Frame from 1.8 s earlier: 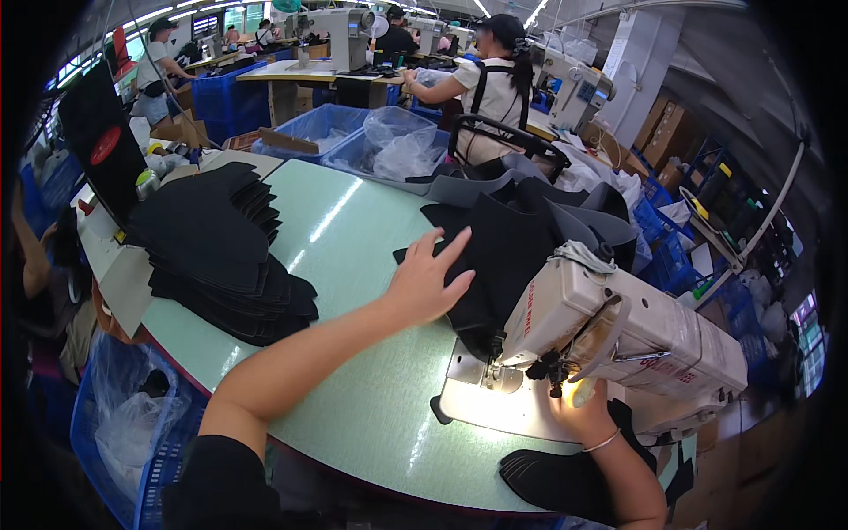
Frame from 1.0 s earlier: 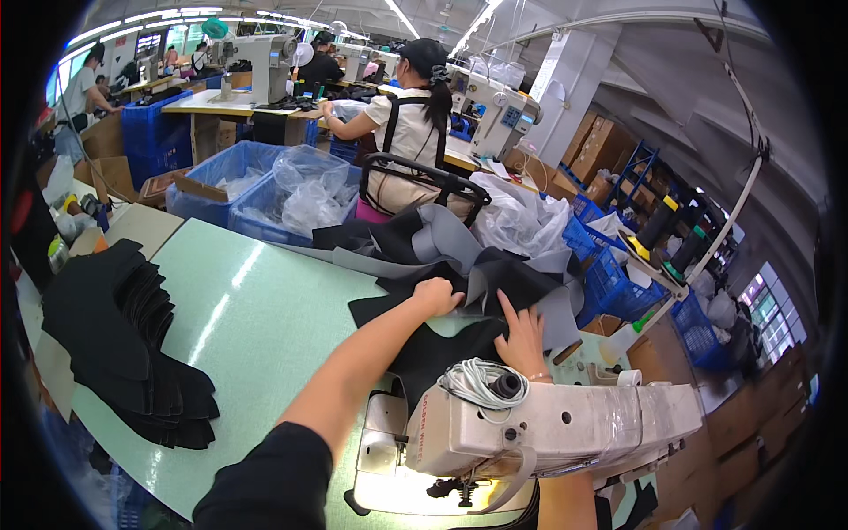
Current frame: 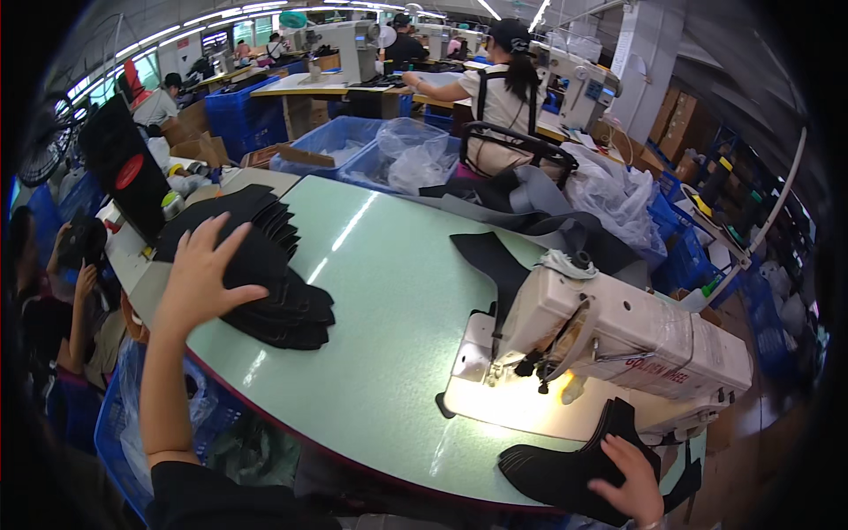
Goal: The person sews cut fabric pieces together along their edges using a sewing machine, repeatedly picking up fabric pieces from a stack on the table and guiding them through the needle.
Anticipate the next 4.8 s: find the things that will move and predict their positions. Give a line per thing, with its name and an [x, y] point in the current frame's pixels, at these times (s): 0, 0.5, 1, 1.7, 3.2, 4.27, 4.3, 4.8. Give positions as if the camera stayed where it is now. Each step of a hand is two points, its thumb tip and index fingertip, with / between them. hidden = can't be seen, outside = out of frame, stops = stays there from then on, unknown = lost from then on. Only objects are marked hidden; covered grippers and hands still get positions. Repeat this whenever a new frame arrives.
large black fabric piece: [228, 238] [227, 245] [232, 226] [408, 402] [442, 437] [448, 432] [447, 432] [444, 423]
curved black fabric piece: [583, 470] [590, 462] [594, 460] [541, 431] [517, 454] [520, 445] [519, 445] [512, 442]
left hand: [252, 287]/[246, 230] [227, 267]/[223, 238] [217, 243]/[223, 219] [431, 462]/[459, 421] [460, 450]/[479, 395] [466, 437]/[488, 384] [466, 437]/[488, 383] [454, 435]/[481, 400]
right hand: [592, 485]/[605, 447] [597, 493]/[607, 464] [592, 501]/[602, 473] [500, 474]/[498, 453] [511, 414]/[499, 388] [517, 407]/[510, 387] [517, 407]/[511, 386] [493, 425]/[502, 383]

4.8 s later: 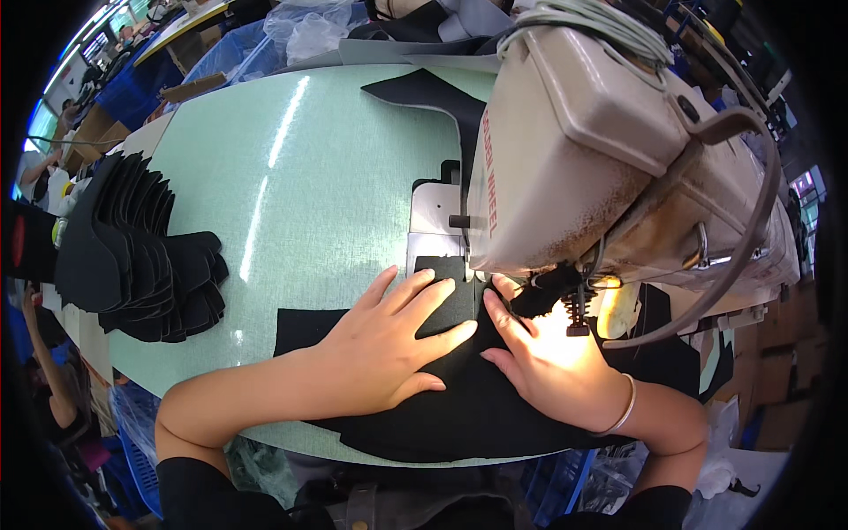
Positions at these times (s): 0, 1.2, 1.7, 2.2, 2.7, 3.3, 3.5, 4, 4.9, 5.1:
large black fabric piece: [417, 378] [421, 321] [408, 278] [412, 252] [420, 232] [428, 222] [423, 205] [428, 188] [425, 177] [427, 171]
curved black fabric piece: [523, 371] [534, 339] [516, 332] [515, 319] [509, 323] [512, 311] [500, 298] [491, 304] [503, 294] [502, 287]
left hand: [439, 382]/[465, 322] [394, 296]/[456, 305] [419, 322]/[459, 311] [430, 328]/[465, 307] [429, 341]/[461, 308] [425, 358]/[455, 311] [430, 338]/[454, 303] [426, 327]/[468, 319] [418, 315]/[444, 311] [419, 307]/[445, 300]
right hand: [492, 354]/[492, 291] [524, 311]/[536, 307] [517, 324]/[516, 295] [519, 325]/[518, 306] [505, 332]/[497, 281] [520, 349]/[523, 322] [517, 332]/[505, 302] [515, 317]/[487, 299] [524, 315]/[500, 296] [528, 318]/[509, 289]

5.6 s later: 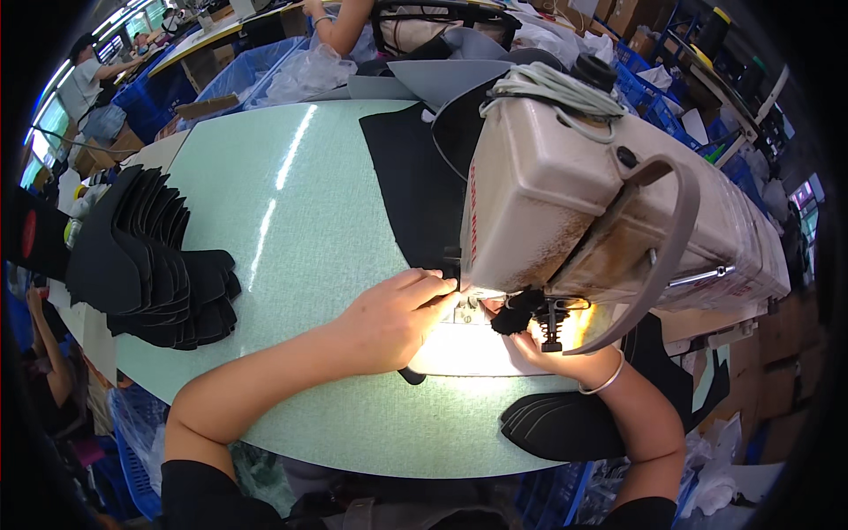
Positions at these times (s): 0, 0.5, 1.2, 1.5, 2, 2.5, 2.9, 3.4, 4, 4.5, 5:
curved black fabric piece: [450, 256] [409, 183] [409, 183] [409, 183] [409, 183] hidden hidden hidden hidden hidden hidden
large black fabric piece: [102, 252] [102, 252] [103, 255] [99, 240] [342, 373] [401, 418] [404, 417] [409, 416] [418, 397] [416, 393] [416, 370]
curved black fabric piece: [590, 424] [590, 424] [618, 387] [650, 399] [526, 415] [514, 402] [510, 395] [515, 399] [519, 387] [513, 386] [513, 369]
left hand: [423, 329]/[449, 300] [400, 355]/[422, 328] [117, 303]/[109, 272] [97, 261]/[96, 234] [407, 435]/[419, 400] [448, 430]/[452, 342] [443, 426]/[452, 337] [442, 430]/[453, 344] [452, 411]/[446, 341] [437, 392]/[456, 344] [420, 352]/[453, 340]
right hand: [513, 326]/[497, 305] [533, 348]/[511, 311] [645, 384]/[681, 345] [701, 378]/[717, 365] [536, 370]/[539, 336] [515, 358]/[485, 317] [513, 367]/[479, 322] [512, 368]/[500, 346] [510, 352]/[507, 330] [500, 372]/[486, 323] [512, 346]/[497, 318]

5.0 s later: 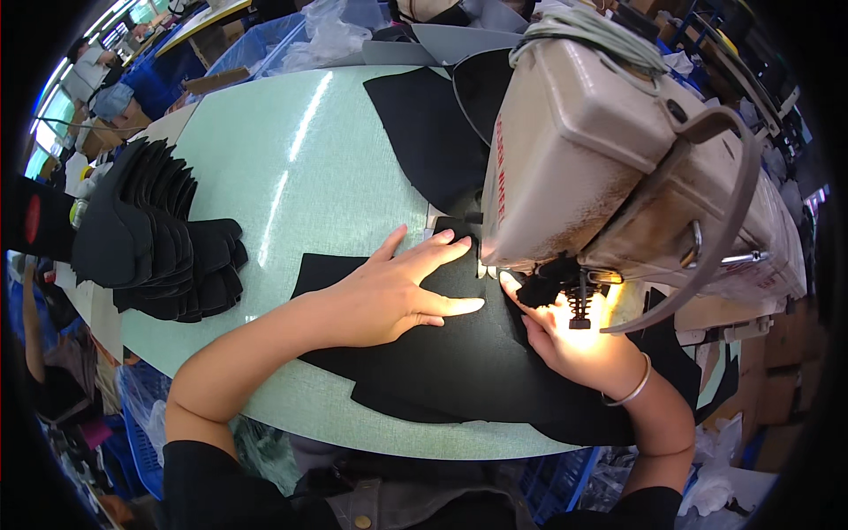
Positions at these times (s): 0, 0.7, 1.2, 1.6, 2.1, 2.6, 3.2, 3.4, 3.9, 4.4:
large black fabric piece: [431, 342] [428, 308] [428, 291] [425, 269] [427, 261] [430, 251] [432, 240] [440, 234] [440, 231] [441, 211]
curved black fabric piece: [533, 344] [544, 331] [536, 320] [524, 314] [522, 314] [514, 315] [506, 314] [508, 314] [507, 299] [505, 294]
left hand: [435, 323]/[470, 311] [430, 326]/[476, 318] [414, 293]/[462, 305] [410, 286]/[447, 289] [442, 329]/[471, 296] [439, 336]/[466, 301] [441, 338]/[465, 298] [434, 338]/[465, 302] [443, 359]/[461, 335] [434, 329]/[461, 319]
right hand: [531, 320]/[517, 290] [523, 324]/[530, 313] [538, 318]/[544, 314] [518, 316]/[523, 301] [532, 322]/[541, 315] [509, 334]/[498, 292] [500, 340]/[516, 321] [517, 327]/[519, 300] [508, 363]/[495, 330] [520, 337]/[497, 311]

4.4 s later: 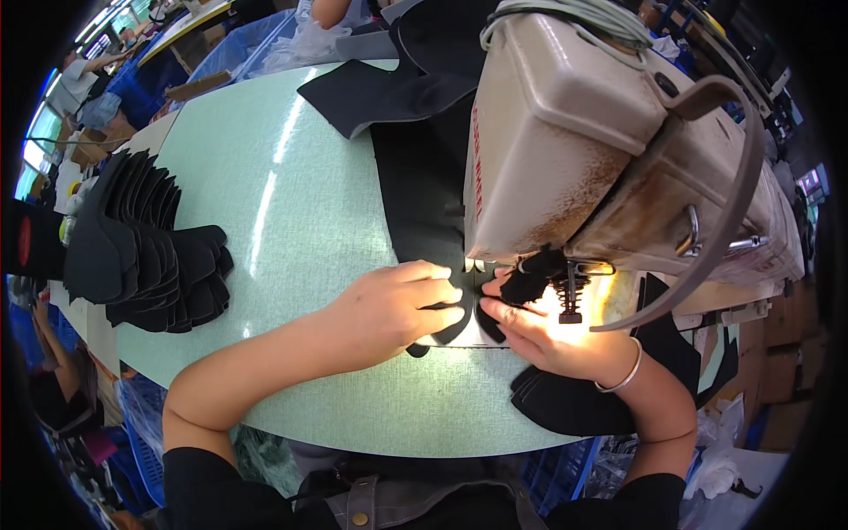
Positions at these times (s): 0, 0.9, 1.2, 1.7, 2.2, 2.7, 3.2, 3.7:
large black fabric piece: [424, 205] [424, 169] [420, 160] stops
curved black fabric piece: [493, 289] [481, 272] [475, 217] [461, 122] stops
large black fabric piece: [97, 241] [97, 241] [97, 241] [97, 241] [99, 255] [75, 240] [389, 342] [407, 397]
curved black fabric piece: [603, 400] [603, 400] [603, 400] [603, 400] [620, 367] [642, 371] [556, 367] [521, 382]
left hand: [424, 325]/[452, 315] [422, 289]/[449, 277] [434, 289]/[454, 265] [391, 341]/[410, 305] [119, 289]/[103, 250] [66, 256]/[63, 238] [416, 431]/[434, 374] [449, 398]/[453, 313]
right hand: [514, 330]/[489, 304] [528, 300]/[494, 270] [529, 297]/[512, 276] [566, 326]/[545, 291] [653, 355]/[676, 301] [685, 337]/[697, 328] [562, 339]/[561, 291] [524, 328]/[493, 293]

